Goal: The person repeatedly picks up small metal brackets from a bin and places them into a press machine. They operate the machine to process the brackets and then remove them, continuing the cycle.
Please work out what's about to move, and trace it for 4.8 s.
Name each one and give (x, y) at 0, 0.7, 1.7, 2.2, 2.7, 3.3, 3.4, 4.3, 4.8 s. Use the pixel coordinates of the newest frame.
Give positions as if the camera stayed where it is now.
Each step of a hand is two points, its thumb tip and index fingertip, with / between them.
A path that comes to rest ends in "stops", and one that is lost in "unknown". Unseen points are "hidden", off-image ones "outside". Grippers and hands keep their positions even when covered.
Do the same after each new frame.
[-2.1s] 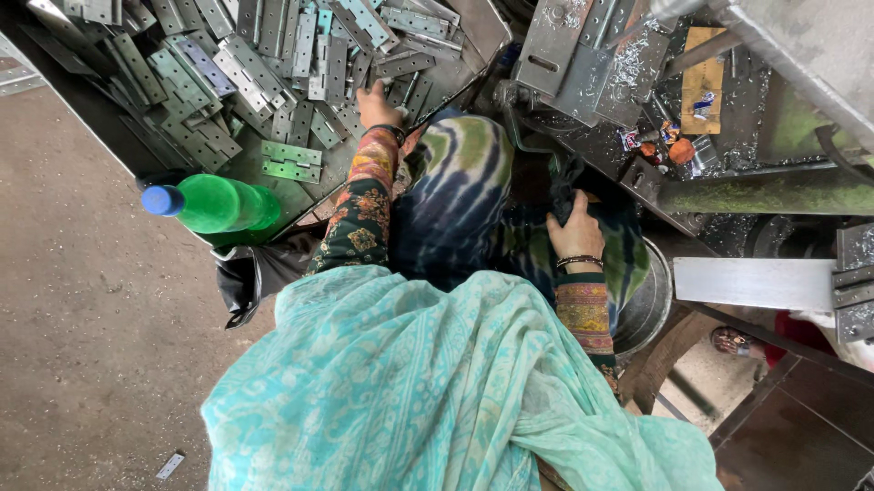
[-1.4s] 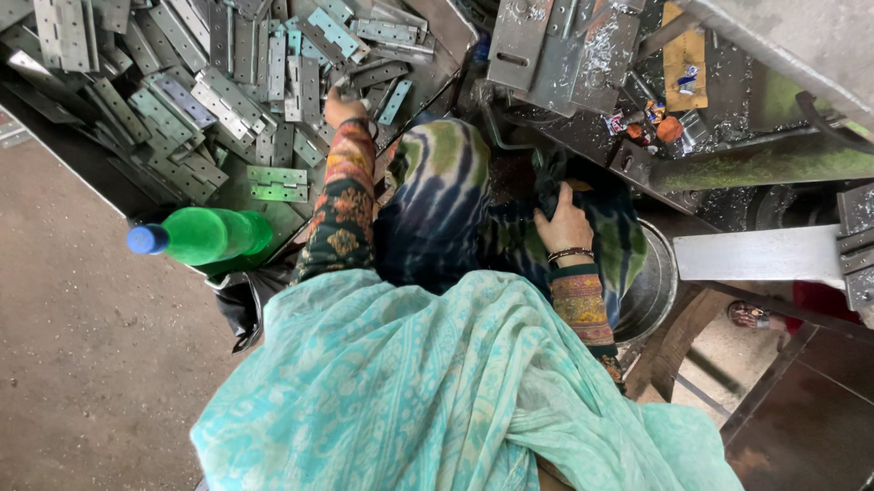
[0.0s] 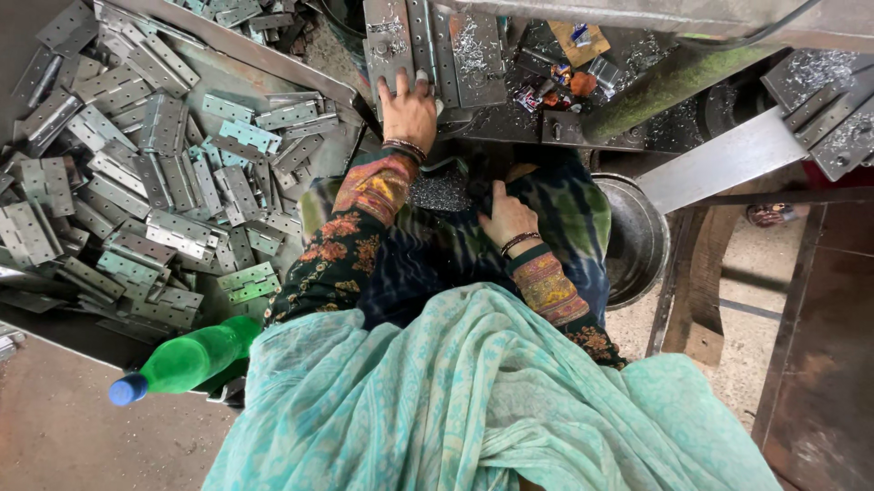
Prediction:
steel hinge: (434, 71) (436, 58) (436, 55) (438, 51) (435, 49) (426, 38) (427, 31) (424, 33) (433, 85)
left hand: (429, 107)/(427, 95) (430, 100)/(429, 93) (431, 91)/(429, 89) (431, 95)/(431, 89) (434, 101)/(434, 94) (424, 79)/(421, 71) (422, 68)/(418, 63) (424, 72)/(422, 58) (429, 137)/(430, 124)
right hand: (481, 217)/(500, 180) (486, 224)/(500, 188) (485, 218)/(501, 180) (484, 218)/(499, 185) (482, 223)/(498, 187) (485, 217)/(498, 181) (481, 220)/(494, 184) (476, 230)/(493, 197) (483, 207)/(499, 169)

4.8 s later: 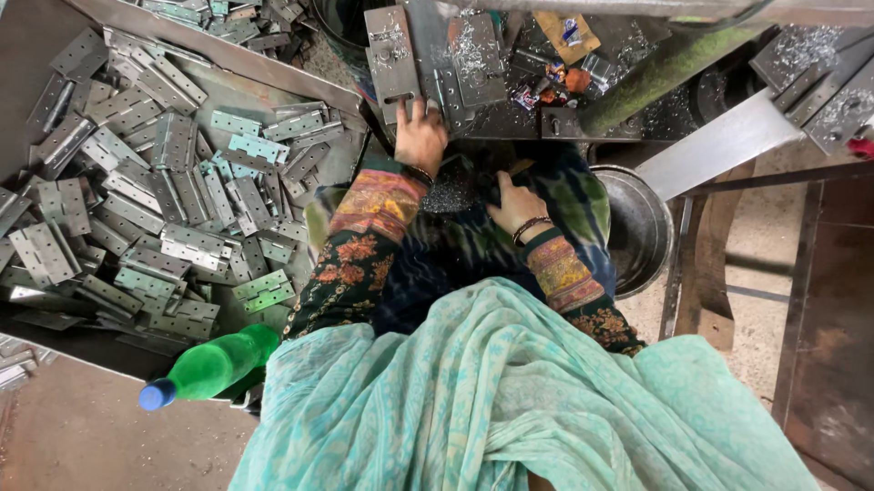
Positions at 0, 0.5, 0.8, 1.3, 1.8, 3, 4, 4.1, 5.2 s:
steel hinge: (434, 93) (432, 104) (472, 105) (450, 101) (443, 83) (434, 51) hidden hidden hidden
cloth-wrapped machine lever: (486, 177) (485, 177) (486, 181) (488, 186) (490, 191) (494, 191) (482, 195) stops
left hand: (433, 144)/(433, 131) (423, 106)/(414, 100) (447, 97)/(443, 88) (446, 134)/(441, 104) (448, 116)/(438, 113) (428, 92)/(427, 77) (346, 132)/(349, 110) (310, 162)/(310, 138) (273, 217)/(246, 207)
right hand: (489, 210)/(503, 172) (483, 188)/(500, 160) (494, 120)/(506, 105) (470, 151)/(466, 114) (491, 231)/(502, 193) (491, 231)/(503, 192) (483, 225)/(494, 186) stops

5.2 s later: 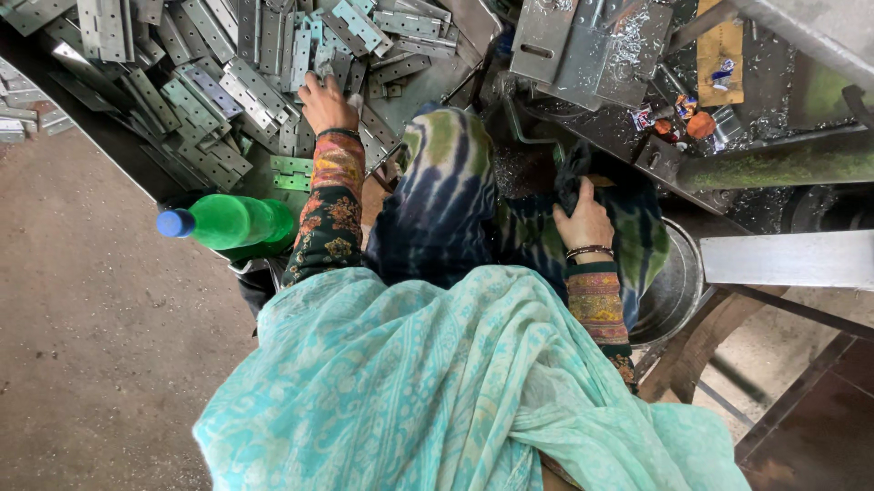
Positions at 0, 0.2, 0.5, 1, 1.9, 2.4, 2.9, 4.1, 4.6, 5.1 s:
steel hinge: (332, 74) (333, 69) (344, 71) (379, 13) (583, 60) (586, 55) (591, 39) (599, 36) (593, 15) (595, 22)
left hand: (348, 106)/(328, 83) (344, 95)/(325, 77) (346, 80)/(331, 64) (382, 16)/outside (561, 98)/(564, 80) (564, 92)/(563, 81) (569, 90)/(562, 80) (569, 71)/(574, 66) (572, 41)/(575, 29) (573, 57)/(574, 44)

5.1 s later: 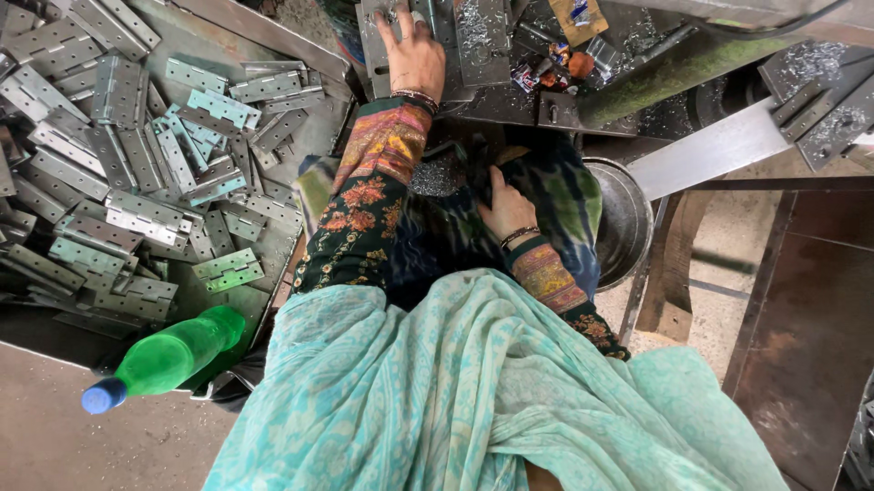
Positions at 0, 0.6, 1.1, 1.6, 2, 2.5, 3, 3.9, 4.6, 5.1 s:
steel hinge: (432, 19) (422, 5) outside (428, 76) (436, 75) (474, 74) (438, 59) (434, 29) (426, 16) outside
left hand: (427, 59)/(423, 45) (417, 36)/(412, 28) (418, 38)/(413, 27) (420, 116)/(417, 107) (426, 89)/(428, 67) (426, 61)/(422, 36) (449, 99)/(426, 79) (430, 71)/(423, 61) (419, 56)/(418, 37) (423, 33)/(419, 24)
right hand: (481, 206)/(496, 167) (476, 213)/(491, 173) (474, 210)/(490, 173) (474, 205)/(488, 163) (467, 189)/(489, 153) (487, 103)/(499, 77) (469, 163)/(476, 124) (474, 211)/(490, 171) stops

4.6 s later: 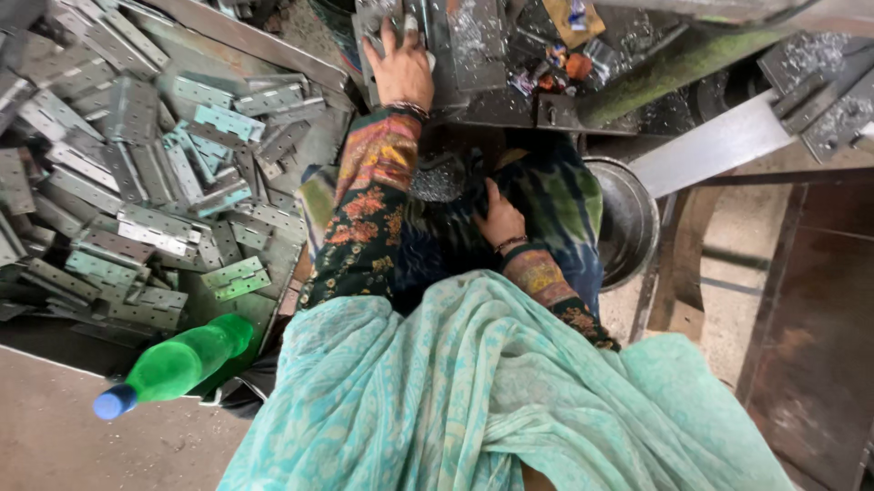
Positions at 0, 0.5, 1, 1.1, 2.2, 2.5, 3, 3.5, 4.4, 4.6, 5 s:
steel hinge: (423, 27) (416, 10) hidden hidden hidden hidden hidden hidden hidden hidden hidden
steel hinge: hidden hidden hidden hidden (240, 105) (419, 75) (427, 63) (421, 49) (426, 35) stops
left hand: (417, 66)/(416, 47) (421, 43)/(417, 35) (326, 87)/(316, 74) (258, 145)/(258, 134) (220, 124)/(193, 98) (389, 83)/(378, 55) (416, 121)/(417, 110) (416, 100)/(416, 84) (412, 54)/(414, 48) (410, 60)/(411, 53) (418, 69)/(414, 56)

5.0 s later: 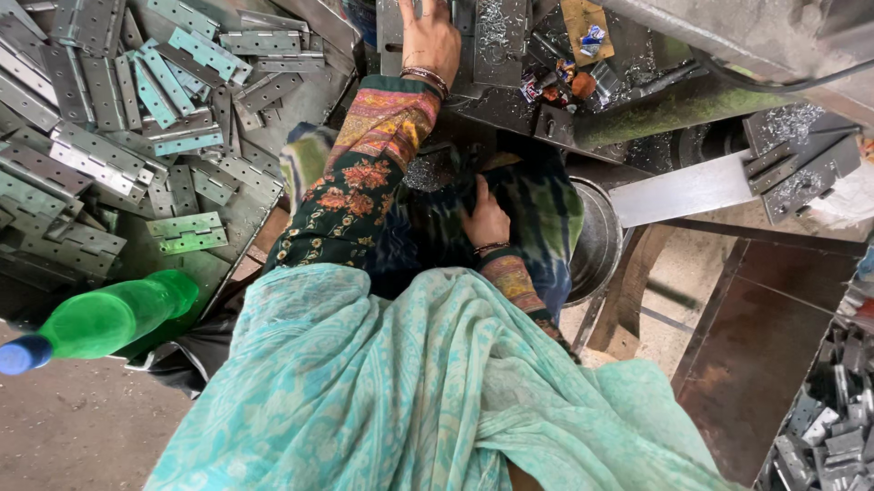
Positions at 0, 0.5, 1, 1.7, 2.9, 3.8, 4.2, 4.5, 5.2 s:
steel hinge: (459, 14) (456, 15) (457, 8) outside (504, 83) (454, 60) (459, 48) (458, 41) (456, 20)
cloth-wrapped machine lever: (468, 177) (475, 169) (472, 177) (473, 176) hidden (479, 158) (478, 170) (478, 177) (472, 183)
left hand: (442, 49)/(440, 35) (447, 51)/(444, 37) (442, 44)/(442, 35) (441, 30)/(441, 14) (470, 78)/(473, 65) (455, 100)/(448, 71) (444, 87)/(445, 75) (446, 88)/(445, 76) (445, 58)/(443, 51)
right hand: (461, 208)/(482, 171) (470, 203)/(490, 165) (464, 207)/(485, 171) (465, 208)/(485, 171) (507, 118)/(526, 99) (476, 167)/(487, 134) (469, 203)/(496, 164) (472, 211)/(495, 175) (465, 213)/(487, 176)

